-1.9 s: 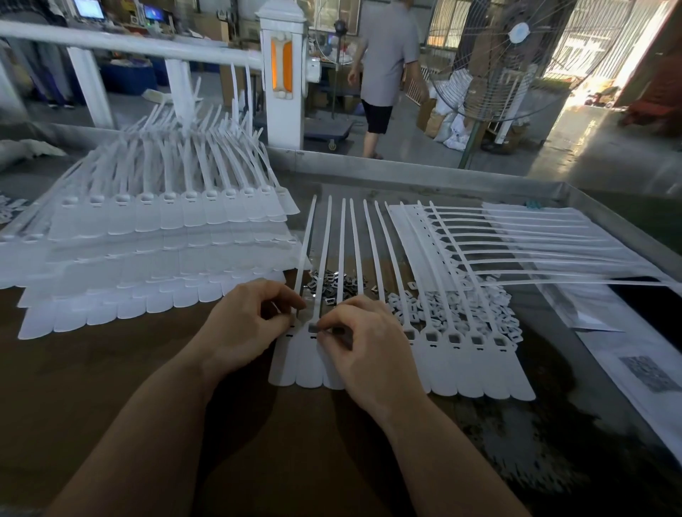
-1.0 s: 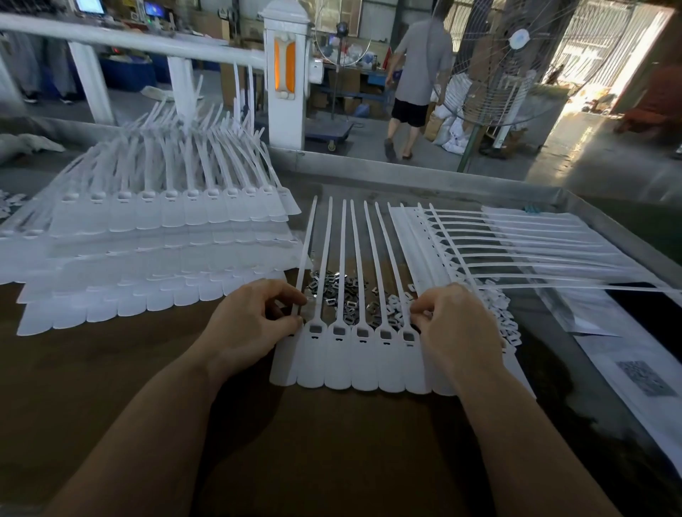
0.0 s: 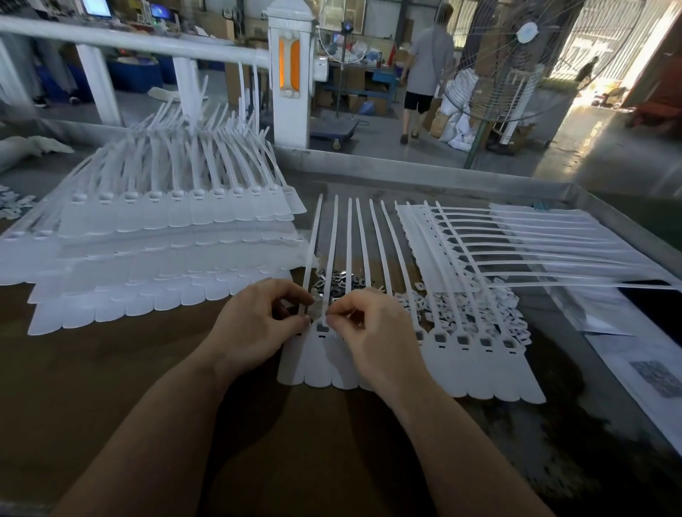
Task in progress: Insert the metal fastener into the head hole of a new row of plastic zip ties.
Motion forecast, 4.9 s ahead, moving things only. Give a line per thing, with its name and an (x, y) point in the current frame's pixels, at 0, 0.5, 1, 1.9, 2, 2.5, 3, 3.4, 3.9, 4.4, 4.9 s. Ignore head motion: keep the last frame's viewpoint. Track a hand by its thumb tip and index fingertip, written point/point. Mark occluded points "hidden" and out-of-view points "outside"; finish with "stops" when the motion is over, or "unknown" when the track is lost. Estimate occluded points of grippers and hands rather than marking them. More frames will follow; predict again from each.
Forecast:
small square fastener: hidden hidden hidden hidden hidden hidden hidden hidden (386, 295) (361, 305) (345, 322)
right hand: (325, 311)/(321, 307) (319, 313)/(317, 309) (334, 328)/(319, 322) (422, 299)/(414, 283) (430, 300)/(423, 285) (406, 291)/(400, 281) (410, 294)/(400, 281) (410, 287)/(404, 281) (390, 289)/(386, 285) (363, 299)/(358, 293) (343, 315)/(342, 312)

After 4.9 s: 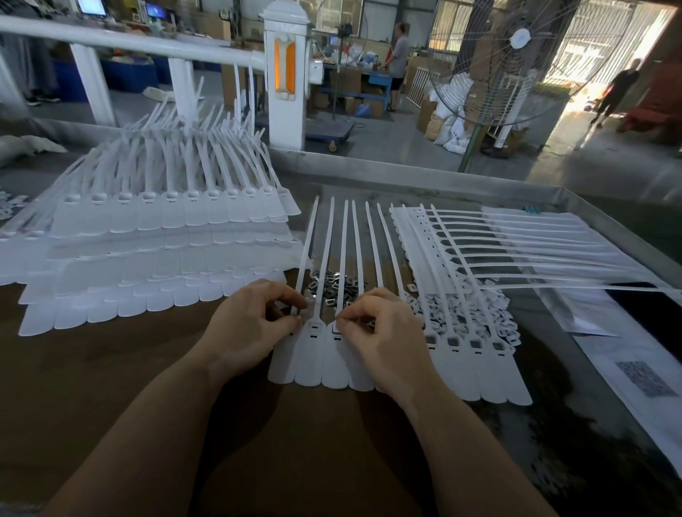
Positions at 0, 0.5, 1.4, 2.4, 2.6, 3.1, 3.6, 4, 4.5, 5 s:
small square fastener: hidden hidden hidden hidden hidden (399, 292) (384, 301) (361, 321) (353, 328) (351, 329)
left hand: (304, 314)/(312, 301) (305, 314)/(313, 303) (302, 312)/(311, 295) (301, 274)/(293, 275) (300, 274)/(294, 276) (297, 271)/(291, 273) stops
right hand: (335, 316)/(335, 313) (332, 318)/(334, 317) (392, 294)/(385, 287) (411, 298)/(410, 291) (412, 297)/(413, 290) (402, 295)/(398, 282) (390, 299)/(383, 289) (366, 317)/(356, 312) (358, 324)/(349, 322) (363, 325)/(347, 322)

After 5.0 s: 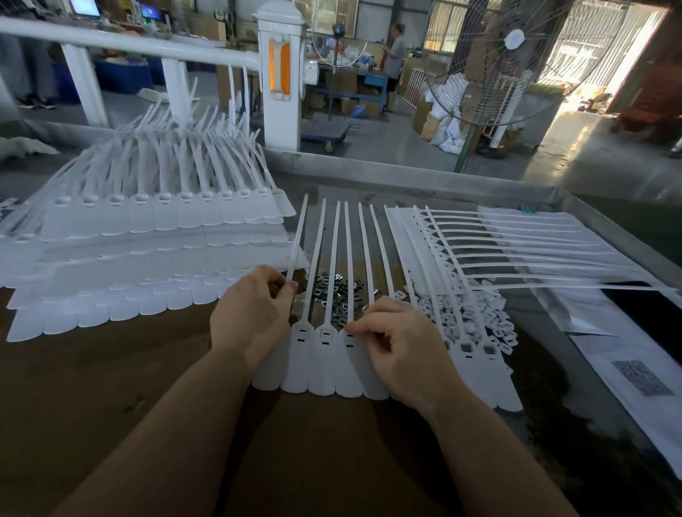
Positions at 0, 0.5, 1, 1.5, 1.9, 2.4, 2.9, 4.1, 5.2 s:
small square fastener: hidden hidden hidden hidden hidden hidden hidden (384, 303) (370, 330)
right hand: (359, 326)/(343, 323) (364, 329)/(344, 330) (370, 333)/(346, 334) (364, 333)/(346, 342) (379, 326)/(360, 326) (407, 300)/(397, 280) (398, 301)/(400, 294) (387, 301)/(380, 295) (369, 327)/(367, 329)

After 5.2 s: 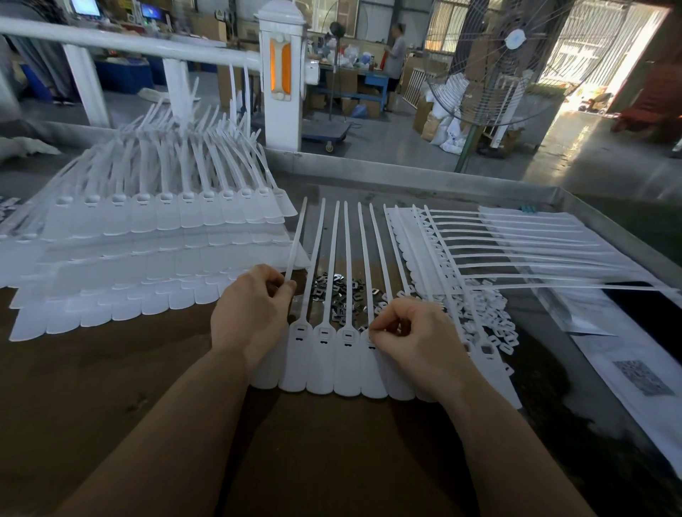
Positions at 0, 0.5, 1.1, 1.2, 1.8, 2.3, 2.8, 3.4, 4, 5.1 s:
small square fastener: hidden hidden hidden hidden hidden hidden (397, 297) (412, 303) (398, 318) (396, 334)
right hand: (370, 327)/(368, 330) (372, 336)/(366, 327) (420, 298)/(412, 290) (408, 304)/(400, 297) (401, 304)/(399, 295) (401, 303)/(400, 297) (396, 299)/(391, 291) (411, 309)/(400, 284) (398, 318)/(391, 309) (391, 333)/(394, 333)

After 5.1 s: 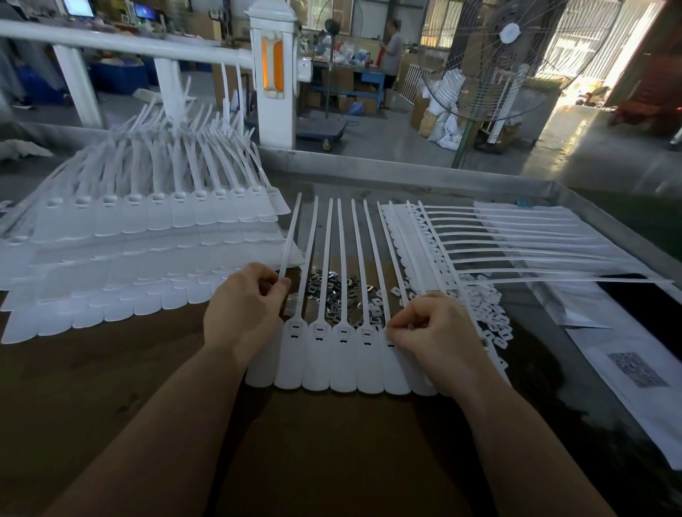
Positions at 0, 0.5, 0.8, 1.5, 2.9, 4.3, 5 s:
small square fastener: hidden hidden hidden hidden (411, 306) (410, 330) (410, 335)
right hand: (384, 329)/(386, 330) (387, 319)/(388, 312) (436, 299)/(426, 293) (418, 306)/(412, 296) (413, 303)/(409, 299) (407, 325)/(408, 328) (424, 303)/(417, 298)

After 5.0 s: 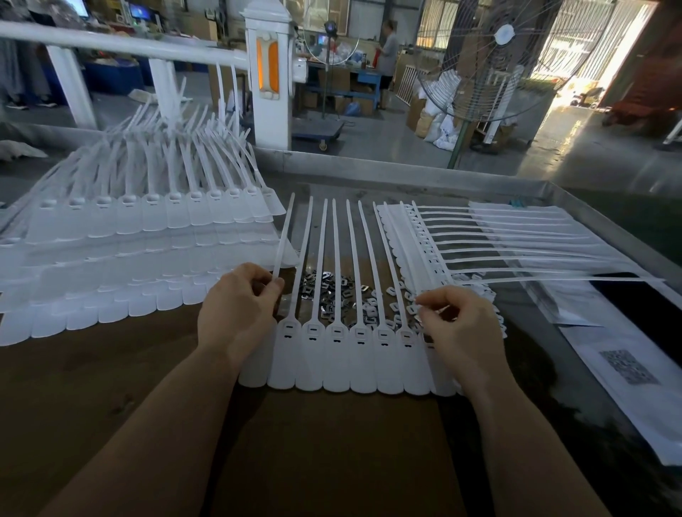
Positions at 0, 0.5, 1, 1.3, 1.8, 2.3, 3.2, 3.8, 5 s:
small square fastener: hidden hidden (420, 293) (432, 307) (428, 328) (428, 332) stops
right hand: (420, 302)/(413, 297) (410, 298)/(409, 284) (427, 291)/(418, 281) (431, 301)/(427, 297) (425, 320)/(422, 325) (421, 327)/(422, 328) (428, 312)/(424, 308) (430, 300)/(425, 293) (437, 305)/(430, 297)

